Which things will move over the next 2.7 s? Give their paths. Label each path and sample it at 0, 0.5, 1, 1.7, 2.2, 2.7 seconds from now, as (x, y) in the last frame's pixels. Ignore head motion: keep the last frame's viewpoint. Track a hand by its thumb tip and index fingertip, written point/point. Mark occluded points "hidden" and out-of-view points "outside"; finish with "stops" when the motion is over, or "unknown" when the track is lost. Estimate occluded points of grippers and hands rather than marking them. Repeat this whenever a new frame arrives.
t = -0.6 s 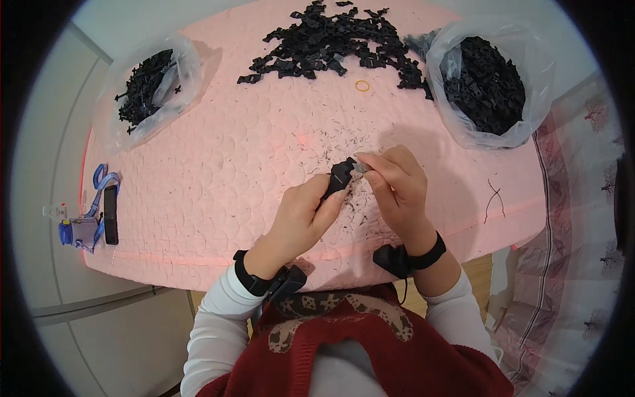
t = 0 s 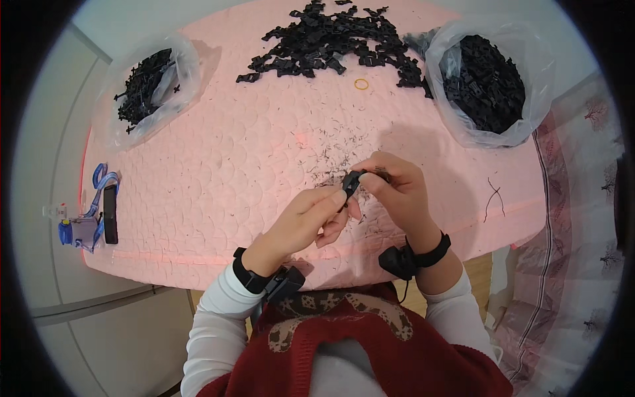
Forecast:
black plastic piece: (350, 184) (340, 183) (341, 184) (343, 193) (344, 191) (353, 203)
small metal trimming blade: (381, 176) (375, 184) (360, 179) (361, 185) (369, 171) (379, 174)
left hand: (344, 195)/(353, 213) (349, 196)/(338, 186) (348, 200)/(339, 184) (350, 208)/(343, 184) (350, 209)/(340, 190) (354, 220)/(342, 207)
right hand: (364, 179)/(356, 175) (356, 178)/(358, 170) (363, 179)/(357, 170) (361, 184)/(356, 177) (371, 171)/(359, 167) (367, 182)/(359, 188)

